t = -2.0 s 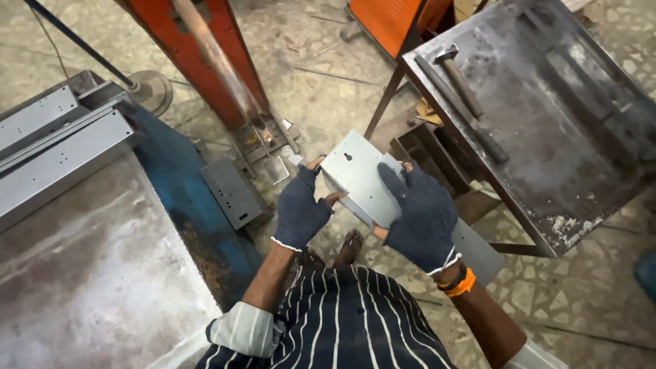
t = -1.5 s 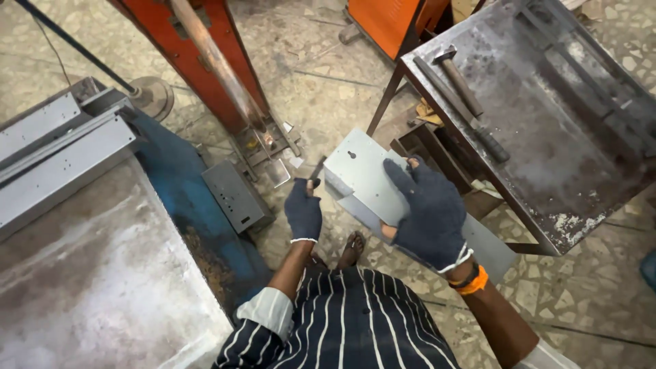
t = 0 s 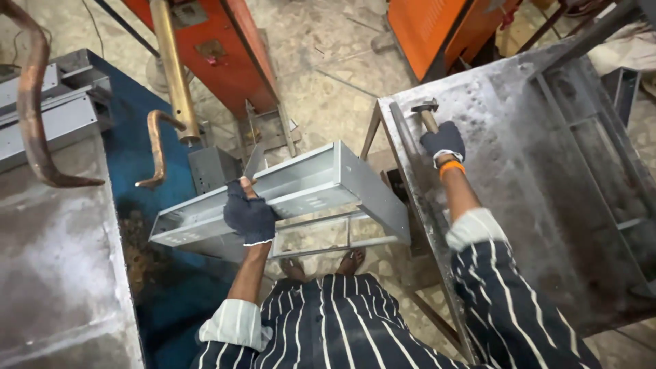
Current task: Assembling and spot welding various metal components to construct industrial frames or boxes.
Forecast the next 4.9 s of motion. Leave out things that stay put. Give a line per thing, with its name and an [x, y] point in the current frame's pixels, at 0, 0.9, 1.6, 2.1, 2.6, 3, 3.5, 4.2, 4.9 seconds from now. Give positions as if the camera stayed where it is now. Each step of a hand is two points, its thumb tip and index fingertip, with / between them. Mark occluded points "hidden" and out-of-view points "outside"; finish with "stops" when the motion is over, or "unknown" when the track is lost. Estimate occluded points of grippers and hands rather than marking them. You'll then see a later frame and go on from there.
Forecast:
grey sheet-metal frame with vents: [287, 210] [269, 215] [269, 222] [262, 228] [263, 224] [263, 226] [261, 231] [258, 244] [225, 247]
wooden-handled hammer: [429, 123] [323, 256] [317, 236] [347, 203] [332, 214] [329, 224] [315, 276] [424, 152] [413, 154]
small flat metal strip: [252, 164] [241, 159] [232, 168] [231, 173] [233, 175] [230, 176] [229, 183] [209, 207] [199, 202]
left hand: [242, 177]/[251, 182] [229, 172]/[237, 178] [221, 183]/[233, 187] [222, 189]/[234, 193] [223, 193]/[232, 196] [220, 194]/[228, 198] [220, 198]/[227, 202] [202, 224]/[211, 229] [199, 228]/[190, 221]
right hand: [423, 138]/[437, 136] [338, 240]/[345, 230] [319, 244]/[336, 218] [347, 211]/[347, 212] [346, 208]/[351, 241] [338, 232]/[358, 233] [322, 263]/[340, 248] [422, 170]/[435, 161] [209, 274]/[190, 251]

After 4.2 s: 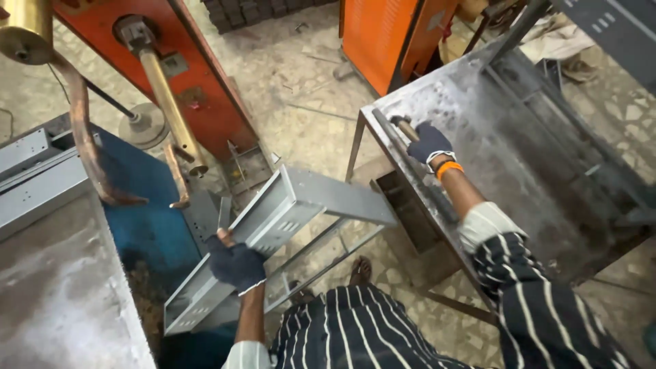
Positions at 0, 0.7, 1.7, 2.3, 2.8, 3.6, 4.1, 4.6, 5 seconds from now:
grey sheet-metal frame with vents: [277, 241] [246, 251] [220, 262] [258, 218] [235, 217] [243, 207] [232, 204] [242, 200] [239, 204]
small flat metal strip: [224, 214] [213, 212] [188, 222] [175, 206] [146, 195] [151, 199] [155, 206] [159, 211] [140, 235]
left hand: [221, 230]/[229, 236] [218, 237]/[208, 232] [184, 238]/[197, 240] [169, 218]/[180, 220] [151, 216]/[153, 203] [171, 215]/[160, 200] [172, 225]/[163, 214] [178, 225]/[167, 214] [159, 252]/[152, 234]
right hand: [409, 149]/[418, 140] [248, 258]/[227, 239] [247, 249]/[246, 181] [244, 252]/[213, 191] [229, 235]/[202, 181] [225, 237]/[203, 180] [230, 232]/[196, 182] [234, 226]/[195, 185] [232, 223]/[195, 183]

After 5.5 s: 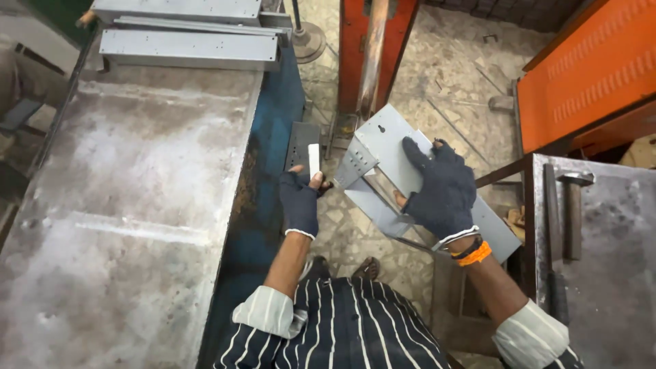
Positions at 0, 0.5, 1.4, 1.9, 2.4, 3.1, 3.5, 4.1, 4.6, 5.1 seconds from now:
grey sheet-metal frame with vents: [410, 184] [402, 190] [382, 215] [321, 171] [350, 196] [340, 240] [316, 240] [311, 201] [312, 177] [313, 165]
left hand: [318, 177]/[306, 173] [331, 164]/[325, 176] [331, 157]/[322, 182] [411, 204]/[394, 209] [242, 93]/[257, 107] [356, 183]/[342, 202] [349, 168]/[339, 186] [320, 123]/[314, 151] [322, 93]/[320, 119] [314, 79]/[319, 106]
right hand: [397, 196]/[407, 142] [399, 202]/[416, 147] [458, 272]/[523, 212] [379, 219]/[388, 211] [400, 236]/[418, 230] [384, 259]/[389, 245] [376, 237]/[383, 212] [334, 207]/[388, 155] [338, 174]/[387, 113] [345, 161]/[387, 100]

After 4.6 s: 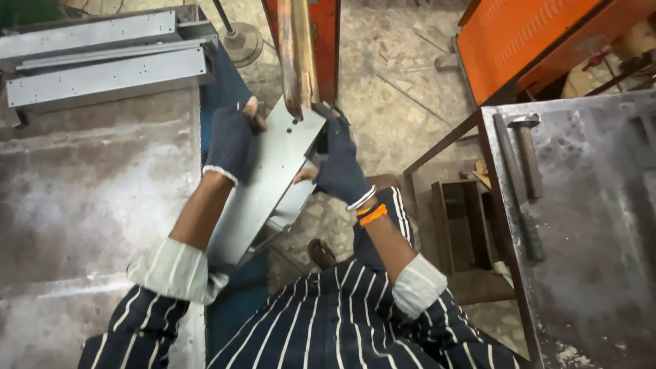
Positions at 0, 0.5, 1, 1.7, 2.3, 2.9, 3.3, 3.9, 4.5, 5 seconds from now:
grey sheet-metal frame with vents: [266, 187] [265, 174] [269, 181] [276, 185] [283, 187] [276, 186] [277, 185] [272, 189] [269, 192] [269, 195]
small flat metal strip: hidden hidden [265, 130] [251, 147] hidden hidden hidden hidden hidden hidden
left hand: [253, 99]/[260, 126] [243, 88]/[257, 113] [238, 91]/[275, 95] [235, 117]/[263, 119] [282, 139]/[274, 108] [280, 146]/[270, 125] [281, 144]/[270, 120] [275, 142]/[269, 124] [272, 143]/[267, 129] [272, 150]/[264, 135]
right hand: [292, 176]/[321, 104] [294, 162]/[319, 91] [269, 171]/[285, 149] [254, 158]/[251, 148] [361, 132]/[360, 121] [329, 112]/[328, 100] [324, 103]/[313, 96] [320, 117]/[312, 102] [319, 121]/[311, 106] [318, 124]/[311, 112]

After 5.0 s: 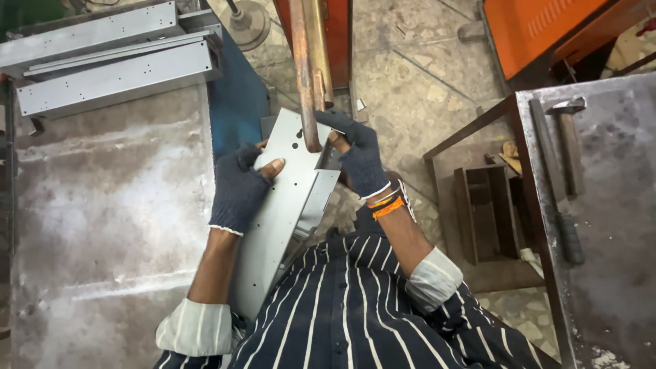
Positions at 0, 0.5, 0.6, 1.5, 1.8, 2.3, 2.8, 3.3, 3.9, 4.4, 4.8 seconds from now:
grey sheet-metal frame with vents: [279, 210] [276, 208] [274, 208] [276, 194] [278, 196] [273, 188] [255, 191] [252, 184] [277, 212] [338, 267] [404, 313]
small flat metal strip: hidden hidden hidden hidden hidden hidden hidden hidden hidden [361, 177] [421, 186]
left hand: [280, 163]/[272, 145] [280, 162]/[270, 145] [280, 161]/[272, 145] [286, 143]/[282, 128] [291, 145]/[283, 141] [290, 124]/[283, 128] [279, 129]/[271, 136] [285, 128]/[270, 135] [281, 146]/[273, 158] [368, 202]/[355, 208] [449, 284]/[448, 273]
right hand: [328, 132]/[321, 118] [314, 175]/[322, 121] [308, 169]/[324, 120] [313, 151]/[335, 107] [313, 153]/[337, 111] [339, 167]/[360, 119] [333, 169]/[343, 133] [335, 182]/[346, 142] [353, 165]/[354, 154] [442, 213]/[443, 209] [486, 293]/[484, 285]

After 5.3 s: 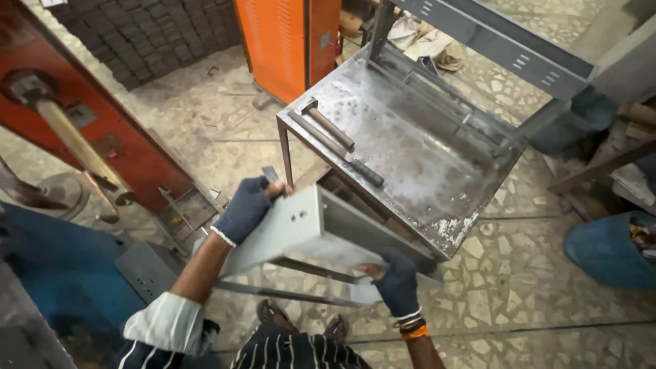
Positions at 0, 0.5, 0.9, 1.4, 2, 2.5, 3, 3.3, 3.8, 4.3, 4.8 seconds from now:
grey sheet-metal frame with vents: [313, 251] [389, 171] [442, 88] [447, 55] [451, 47] [432, 42] stops
long metal file with dark handle: [336, 150] [336, 150] [336, 150] [336, 150] [336, 150] [328, 129] [328, 144] [305, 160] [99, 233] [120, 226] [120, 226]
small flat metal strip: [271, 175] [271, 170] [272, 167] [280, 137] [302, 133] [291, 140] [252, 189] [182, 263] outside hidden hidden
left hand: [283, 181]/[289, 196] [222, 143]/[233, 147] [278, 165]/[289, 177] [287, 134]/[297, 145] [305, 126]/[314, 143] [292, 133]/[304, 148] [254, 184]/[256, 181] [164, 254]/[169, 253] [13, 245]/[55, 236] [53, 256]/[68, 268] [59, 280]/[69, 286]
right hand: [359, 267]/[375, 249] [362, 152]/[387, 148] [395, 51]/[421, 46] [417, 45]/[424, 30] [419, 39]/[426, 22] [344, 140]/[351, 127] [350, 165]/[354, 157] [310, 180]/[308, 166] [174, 236]/[144, 222] [179, 189]/[154, 177] [152, 183]/[126, 174]

